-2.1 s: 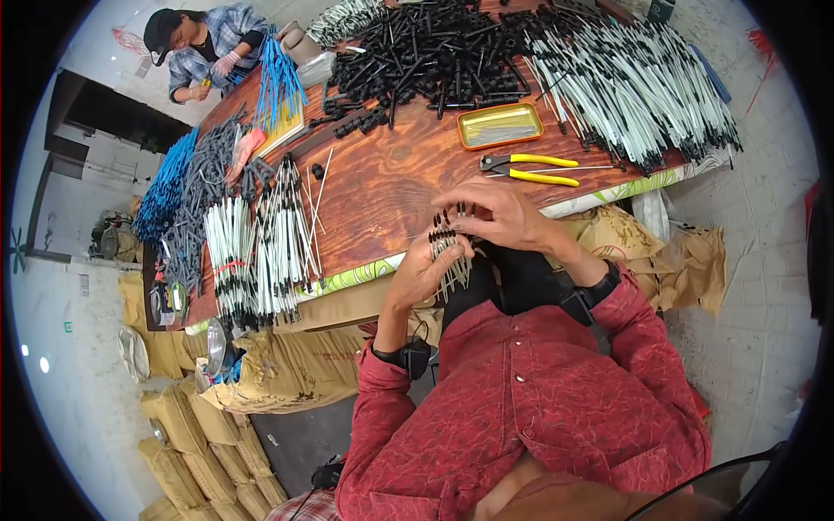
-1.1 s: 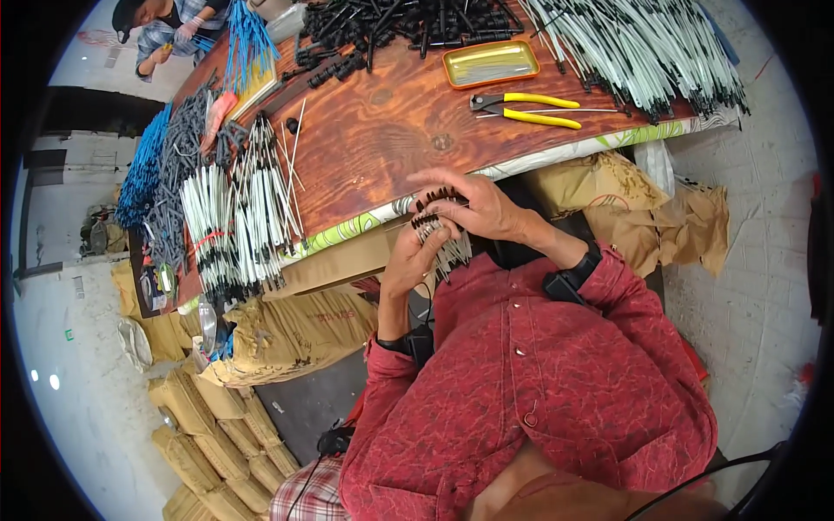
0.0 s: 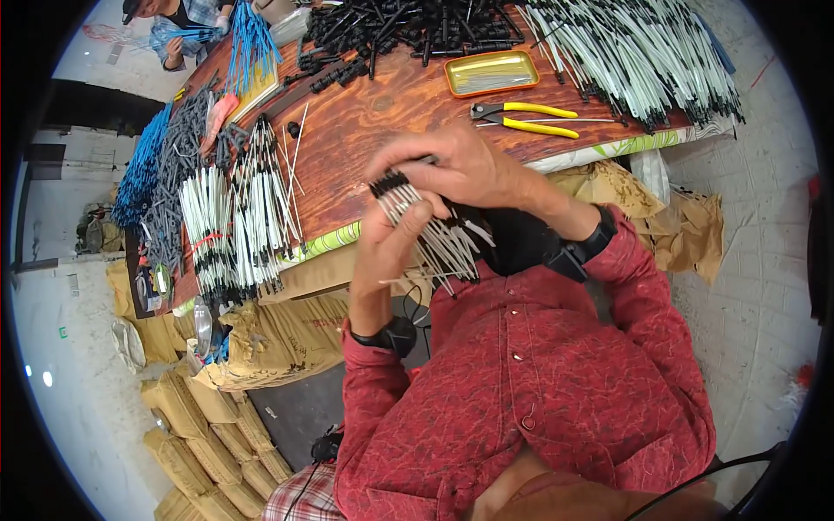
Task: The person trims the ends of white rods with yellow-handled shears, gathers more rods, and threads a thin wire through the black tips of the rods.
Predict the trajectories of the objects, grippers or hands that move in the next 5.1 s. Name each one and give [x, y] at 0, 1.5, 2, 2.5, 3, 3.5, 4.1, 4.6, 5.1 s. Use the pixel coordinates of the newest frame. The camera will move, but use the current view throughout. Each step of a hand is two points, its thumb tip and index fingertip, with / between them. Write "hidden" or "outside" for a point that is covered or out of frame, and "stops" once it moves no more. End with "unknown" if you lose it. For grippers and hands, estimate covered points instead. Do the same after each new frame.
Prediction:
bundle of white rods with black tips: [427, 228] [443, 248] [446, 248] [444, 262] stops
thin metal wire: hidden hidden [467, 219] [468, 239] [471, 237] [458, 229] hidden hidden hidden
left hand: [427, 203]/[444, 208] [459, 242]/[466, 238] [457, 242]/[466, 238] [458, 257]/[472, 243] [458, 259]/[473, 243] [452, 251]/[465, 228] [455, 253]/[466, 231] [459, 254]/[471, 237] [458, 258]/[471, 242]
right hand: [405, 175]/[384, 174] [447, 223]/[429, 213] [454, 165]/[442, 158] [493, 65]/[498, 64] [503, 57]/[506, 56] [478, 211]/[464, 210] [476, 218]/[462, 211] [477, 223]/[461, 218] [477, 226]/[463, 223]

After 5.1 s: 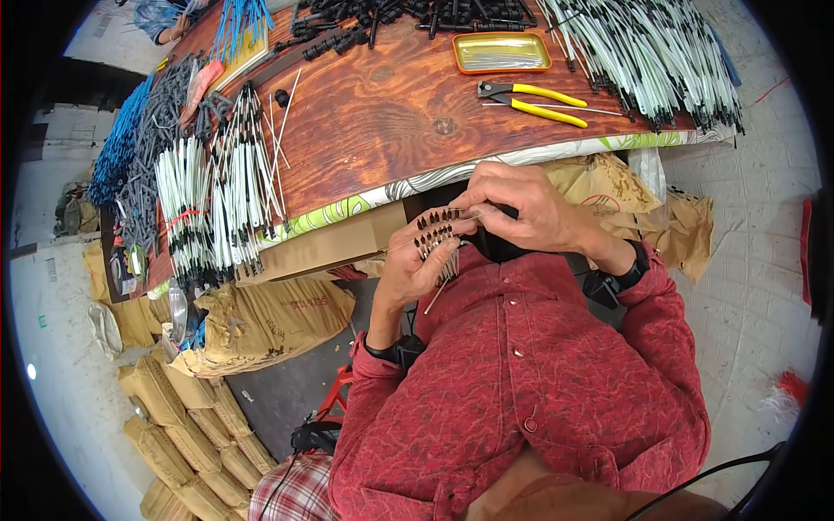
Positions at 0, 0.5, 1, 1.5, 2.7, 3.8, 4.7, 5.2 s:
bundle of white rods with black tips: [438, 241] [440, 245] [446, 247] [445, 246] [444, 252] [445, 254] [449, 255] [438, 247]
thin metal wire: [459, 221] [461, 227] [463, 233] [466, 230] [433, 248] [430, 248] [430, 251] [419, 245]
left hand: [455, 242]/[469, 226] [457, 246]/[471, 232] [460, 248]/[474, 234] [462, 249]/[471, 235] [463, 255]/[469, 247] [464, 257]/[466, 251] [464, 261]/[467, 245] [459, 251]/[468, 250]
right hand: [479, 209]/[465, 205] [474, 221]/[467, 209] [480, 223]/[467, 212] [473, 223]/[463, 210] [465, 233]/[452, 218] [460, 234]/[449, 221] [458, 235]/[444, 221] [479, 215]/[476, 206]

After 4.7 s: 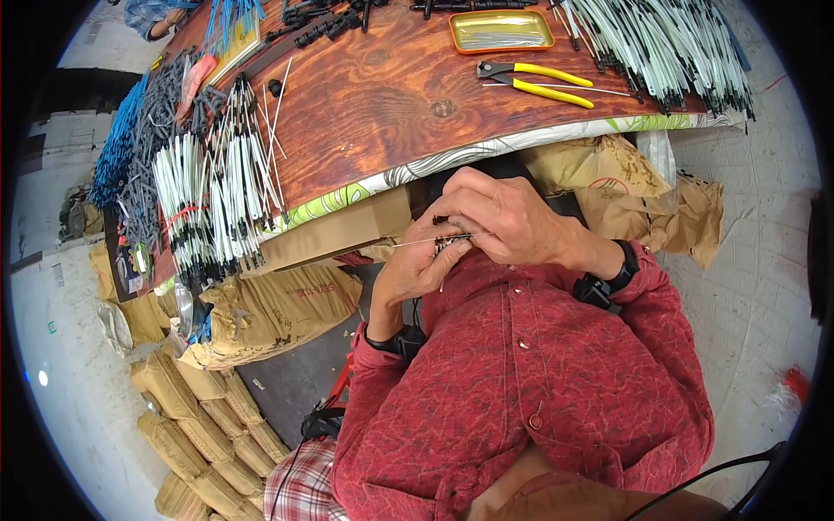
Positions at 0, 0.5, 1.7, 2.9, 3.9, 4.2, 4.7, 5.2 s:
bundle of white rods with black tips: [451, 242] [439, 235] [394, 225] [402, 132] [425, 158] [422, 146] [405, 129] [397, 132]
left hand: [467, 249]/[470, 232] [461, 238]/[470, 237] [339, 196]/[356, 185] [396, 121]/[408, 121] [459, 193]/[466, 192] [446, 173]/[456, 171] [425, 156]/[432, 152] [417, 148]/[430, 133]
right hand: [459, 223]/[444, 209] [480, 202]/[477, 192] [435, 187]/[409, 174] [462, 76]/[425, 111] [427, 44]/[380, 90] [394, 77]/[371, 108] [423, 183]/[397, 157] [398, 178]/[388, 145]

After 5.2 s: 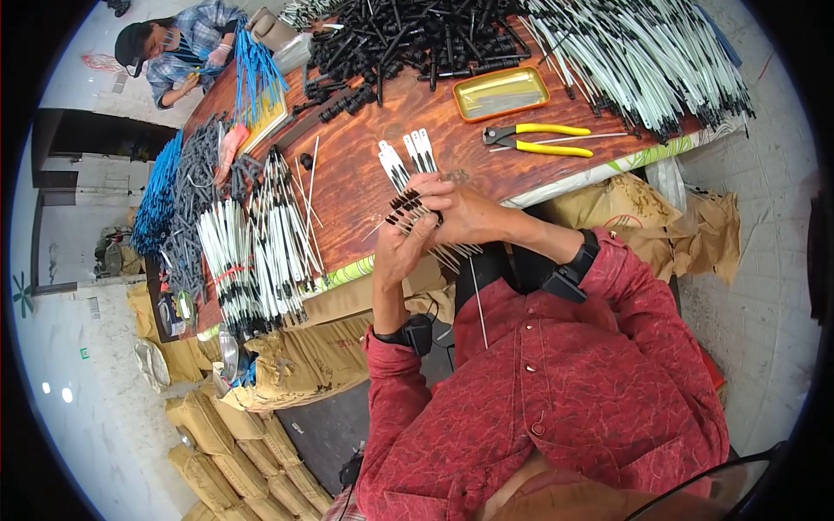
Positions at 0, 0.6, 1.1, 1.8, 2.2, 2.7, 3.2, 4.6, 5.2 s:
bundle of white rods with black tips: [420, 202] [420, 206] [427, 205] [429, 204] [432, 201] [442, 205] [437, 199] [432, 198] [454, 197]
thin metal wire: hidden hidden hidden hidden hidden [462, 218] [456, 199] hidden [492, 219]
thin metal wire: hidden [392, 219] [428, 248] [451, 237] [443, 232] [450, 243] [435, 230] [445, 227] [496, 241]
left hand: [437, 217]/[447, 202] [431, 242]/[349, 185] [471, 255]/[404, 177] [472, 249]/[446, 196] [466, 236]/[457, 210] [470, 234]/[468, 215] [466, 226]/[468, 209] [469, 231]/[463, 208] [489, 237]/[491, 218]
right hand: [424, 242]/[413, 212] [426, 246]/[422, 223] [437, 256]/[426, 231] [444, 255]/[428, 229] [439, 255]/[413, 229] [468, 223]/[427, 192] [491, 206]/[473, 203] [464, 233]/[466, 222] [451, 173]/[434, 172]

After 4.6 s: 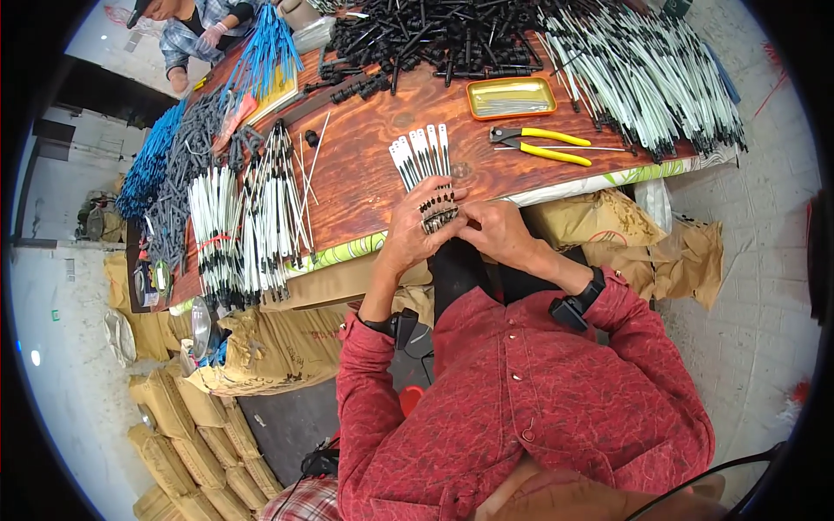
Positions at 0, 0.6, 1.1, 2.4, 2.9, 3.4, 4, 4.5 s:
bundle of white rods with black tips: [431, 189] [453, 190] [456, 177] [460, 227] [457, 230] stops
thin metal wire: hidden [487, 216] [491, 197] [503, 291] [496, 290] [492, 292] stops
thin metal wire: [440, 219] [489, 238] [493, 214] [505, 316] [500, 315] [496, 317] stops
left hand: [464, 225]/[461, 202] [482, 234]/[487, 215] [491, 223]/[491, 198] [488, 267]/[487, 257] [490, 268]/[488, 255] [489, 269]/[488, 256] stops
right hand: [458, 228]/[461, 217] [453, 167]/[436, 164] [477, 132]/[460, 126] [521, 87]/[522, 84] [496, 179]/[474, 173] [494, 186]/[473, 180] [484, 184]/[469, 180] [478, 186]/[460, 179]

